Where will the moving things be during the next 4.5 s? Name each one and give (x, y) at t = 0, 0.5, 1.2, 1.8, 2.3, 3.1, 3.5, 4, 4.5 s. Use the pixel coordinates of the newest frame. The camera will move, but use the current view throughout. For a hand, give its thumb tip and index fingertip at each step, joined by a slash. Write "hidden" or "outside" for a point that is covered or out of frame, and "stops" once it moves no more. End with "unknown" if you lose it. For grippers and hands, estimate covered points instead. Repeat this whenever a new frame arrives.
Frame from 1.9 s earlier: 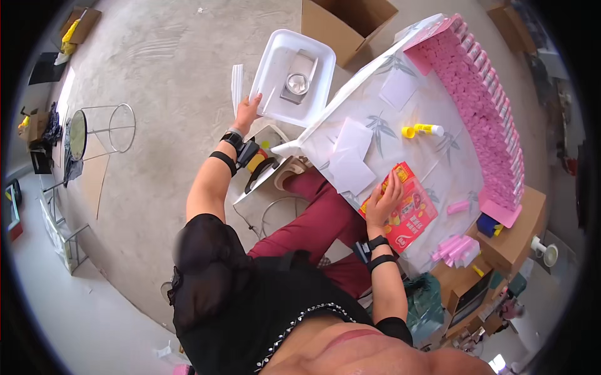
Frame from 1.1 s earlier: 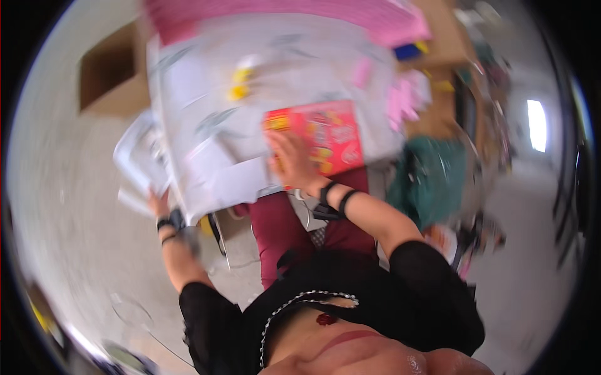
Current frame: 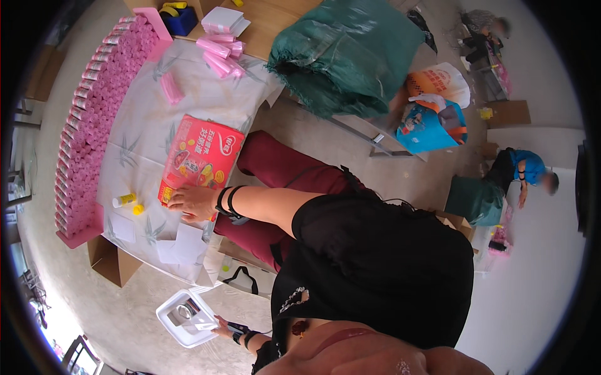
white plastic tub with small scale: (188, 318) (170, 329) (232, 113) outside outside stops
left hand: (202, 327)/(204, 320) (214, 350)/(205, 345) (216, 194)/(207, 182) (251, 183)/(232, 175) (234, 266)/(220, 262) (258, 278)/(253, 272) (335, 309)/(329, 305) (335, 265)/(331, 256) (374, 280)/(372, 272)
right hand: (184, 219)/(170, 209) (183, 242)/(170, 226) (298, 152)/(282, 128) (340, 27)/(335, 22) (331, 1)/(330, 1) (390, 185)/(370, 163) (397, 184)/(375, 169) (383, 168)/(361, 159) (378, 146)/(358, 139)

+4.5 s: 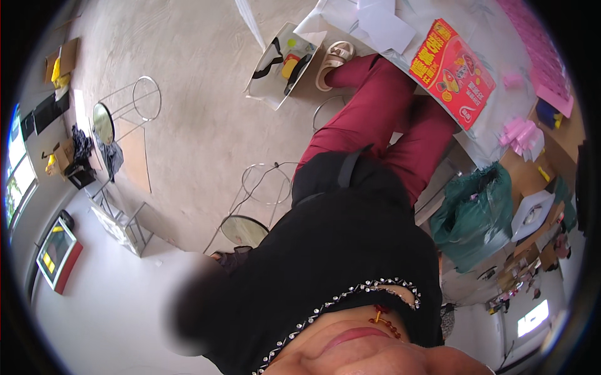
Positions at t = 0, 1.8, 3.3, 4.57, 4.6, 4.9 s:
wet wipes pack with yellow lid: (290, 66) (290, 66) hidden (412, 120) (423, 138) (426, 218)
left hand: (277, 219)/(280, 212) (288, 148)/(287, 153) (297, 77)/(297, 72) (427, 165)/(428, 162) (442, 180)/(443, 177) (450, 254)/(459, 252)
right hand: (409, 227)/(417, 211) (418, 214)/(419, 211) (422, 71)/(426, 71) (414, 179)/(464, 162) (418, 192)/(469, 182) (416, 238)/(432, 232)

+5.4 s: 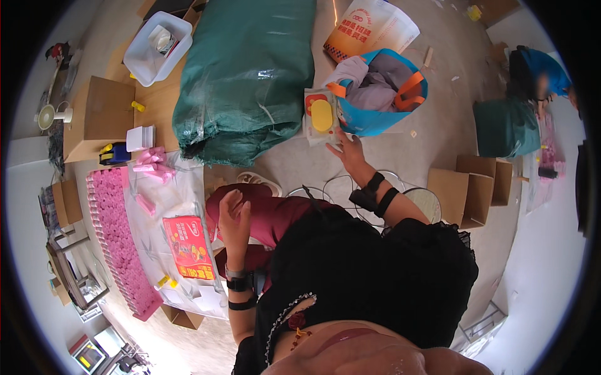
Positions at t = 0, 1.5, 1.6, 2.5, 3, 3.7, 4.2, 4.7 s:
left hand: (248, 204)/(237, 191) (228, 234)/(218, 227) (228, 234)/(219, 227) (226, 237)/(217, 230) (226, 234)/(217, 227) (277, 181)/(270, 160) (309, 137)/(306, 129) (305, 138)/(303, 133)
right hand: (339, 128)/(341, 131) (315, 122)/(328, 106) (315, 120)/(329, 104) (308, 130)/(312, 107) (325, 118)/(320, 105) (331, 119)/(329, 112) (330, 132)/(328, 128) (326, 123)/(324, 119)

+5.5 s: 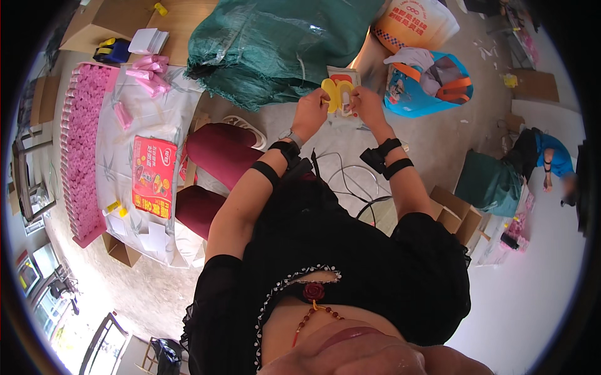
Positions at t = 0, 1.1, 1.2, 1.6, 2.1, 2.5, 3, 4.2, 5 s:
white wet wipe: (347, 97) (485, 62) (501, 79) (519, 147) (510, 164) (508, 163) (507, 163) (505, 154) hidden
left hand: (326, 103)/(327, 97) (326, 103)/(327, 97) (327, 103)/(327, 97) (340, 101)/(355, 83) (348, 98)/(348, 93) (348, 105)/(350, 102) (345, 79)/(345, 76) (344, 99)/(348, 93) (334, 127)/(344, 121)
right hand: (353, 99)/(353, 98) (516, 104)/(511, 97) (534, 124)/(529, 114) (541, 154)/(538, 154) (529, 167)/(527, 167) (528, 167)/(526, 166) (517, 163)/(523, 170) (529, 158)/(528, 156) (347, 96)/(351, 95)

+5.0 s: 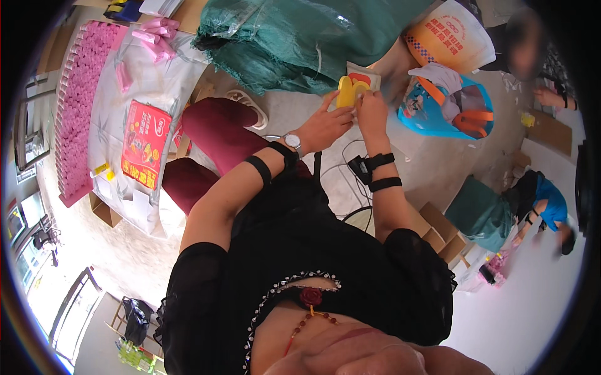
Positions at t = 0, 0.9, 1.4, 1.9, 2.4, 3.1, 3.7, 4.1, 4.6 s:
white wet wipe: hidden (448, 51) (518, 73) (524, 75) hidden hidden hidden hidden hidden
white wet wipe: hidden hidden hidden hidden hidden hidden hidden (363, 100) (380, 72)
left hand: (339, 127)/(351, 123) (341, 125)/(350, 119) (337, 122)/(348, 116) (335, 122)/(345, 112) (354, 123)/(366, 105) (339, 130)/(355, 119) (339, 130)/(355, 119) (339, 130)/(355, 118) (350, 127)/(356, 107)
right hand: (360, 96)/(364, 96) (483, 68)/(477, 66) (533, 93)/(531, 90) (528, 86)/(527, 80) (376, 87)/(376, 81) (363, 100)/(366, 96) (363, 97)/(368, 96) (369, 100)/(373, 98) (416, 94)/(411, 86)

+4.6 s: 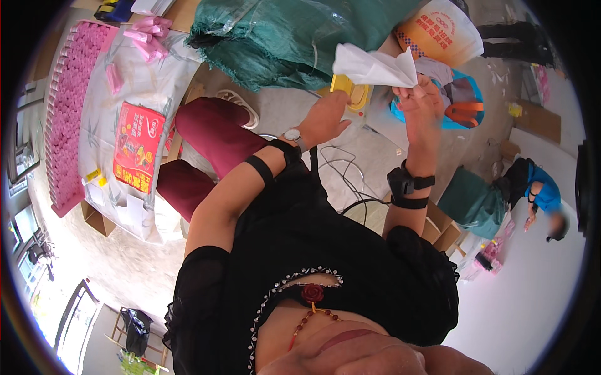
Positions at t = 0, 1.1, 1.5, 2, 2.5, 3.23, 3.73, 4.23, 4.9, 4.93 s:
white wet wipe: (377, 67) (334, 112) (350, 120) (321, 112) (192, 119) (139, 188) (128, 207) (110, 240) (115, 195) (117, 191)
left hand: (346, 122)/(352, 102) (331, 125)/(337, 112) (341, 131)/(342, 123) (314, 130)/(319, 116) (201, 141)/(193, 116) (124, 190)/(128, 180) (119, 213)/(119, 206) (123, 242)/(106, 236) (142, 207)/(122, 194) (150, 204)/(124, 190)
right hand: (413, 87)/(408, 80) (354, 102)/(355, 87) (378, 93)/(379, 76) (363, 74)/(372, 60) (202, 115)/(196, 103) (134, 183)/(133, 175) (119, 197)/(127, 191) (106, 213)/(110, 223) (124, 180)/(122, 180) (126, 171)/(123, 174)

